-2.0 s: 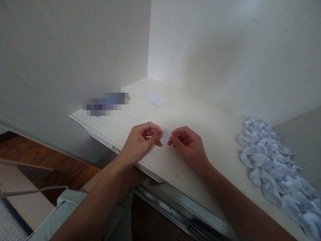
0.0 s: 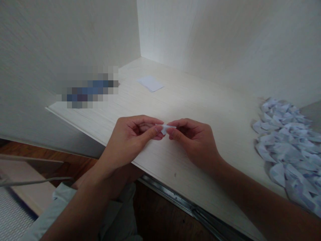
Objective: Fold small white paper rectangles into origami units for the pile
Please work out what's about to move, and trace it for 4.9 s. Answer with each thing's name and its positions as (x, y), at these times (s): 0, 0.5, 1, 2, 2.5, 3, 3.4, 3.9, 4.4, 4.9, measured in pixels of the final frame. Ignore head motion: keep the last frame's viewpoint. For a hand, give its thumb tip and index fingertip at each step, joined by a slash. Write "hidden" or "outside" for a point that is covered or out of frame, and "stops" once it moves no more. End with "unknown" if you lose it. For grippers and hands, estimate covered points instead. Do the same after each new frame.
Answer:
small folded white paper: (165, 129) (165, 129) (165, 131) (163, 130) (163, 133) (163, 135) (167, 135) (166, 132) (172, 125) (174, 124)
left hand: (165, 127)/(165, 124) (166, 129)/(165, 124) (166, 130)/(166, 128) (166, 131)/(167, 127) (164, 133)/(165, 133) (165, 134)/(163, 139) (166, 136)/(168, 128) (166, 132)/(165, 126) (173, 122)/(168, 117) (175, 122)/(172, 117)
right hand: (165, 129)/(166, 127) (167, 127)/(167, 128) (162, 130)/(164, 131) (170, 130)/(167, 134) (169, 132)/(162, 137) (165, 135)/(164, 139) (170, 129)/(173, 137) (167, 137)/(164, 128) (171, 130)/(171, 124) (177, 125)/(176, 120)

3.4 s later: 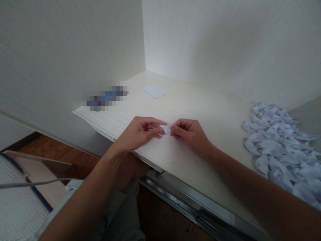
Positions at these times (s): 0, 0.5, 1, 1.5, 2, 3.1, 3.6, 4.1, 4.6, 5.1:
small folded white paper: (167, 131) (166, 128) (170, 122) (172, 121) (171, 122) (169, 124) (169, 126) (169, 128) (170, 127) (170, 125)
left hand: (166, 131)/(167, 126) (166, 127)/(165, 124) (171, 119)/(168, 117) (172, 119)/(170, 117) (169, 121)/(169, 119) (166, 124)/(166, 119) (167, 126)/(166, 120) (167, 129)/(165, 123) (166, 128)/(165, 122) (167, 125)/(167, 120)
right hand: (169, 126)/(172, 133) (167, 131)/(165, 125) (170, 125)/(170, 122) (173, 121)/(173, 119) (175, 122)/(174, 120) (172, 124)/(174, 122) (175, 127)/(175, 120) (172, 132)/(172, 124) (173, 129)/(172, 125) (171, 128)/(172, 125)

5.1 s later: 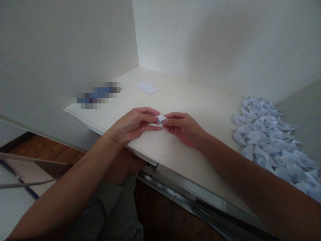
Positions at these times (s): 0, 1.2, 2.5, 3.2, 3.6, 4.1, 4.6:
small folded white paper: (161, 118) (160, 120) (161, 122) (162, 120) (166, 117) (166, 119) (172, 116)
left hand: (158, 119)/(158, 115) (160, 122)/(161, 119) (158, 121)/(159, 122) (159, 120)/(162, 121) (165, 119)/(168, 118) (163, 119)/(166, 117) (167, 117)/(171, 115)
right hand: (162, 121)/(163, 119) (160, 119)/(159, 119) (163, 122)/(159, 122) (164, 120)/(161, 121) (169, 117)/(166, 116) (168, 118)/(165, 118) (171, 116)/(168, 117)

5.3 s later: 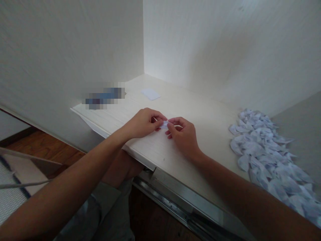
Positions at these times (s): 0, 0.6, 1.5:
left hand: (162, 122)/(166, 124) (163, 127)/(167, 128) (159, 128)/(160, 132)
right hand: (167, 123)/(168, 123) (169, 125)/(169, 123) (164, 127)/(161, 131)

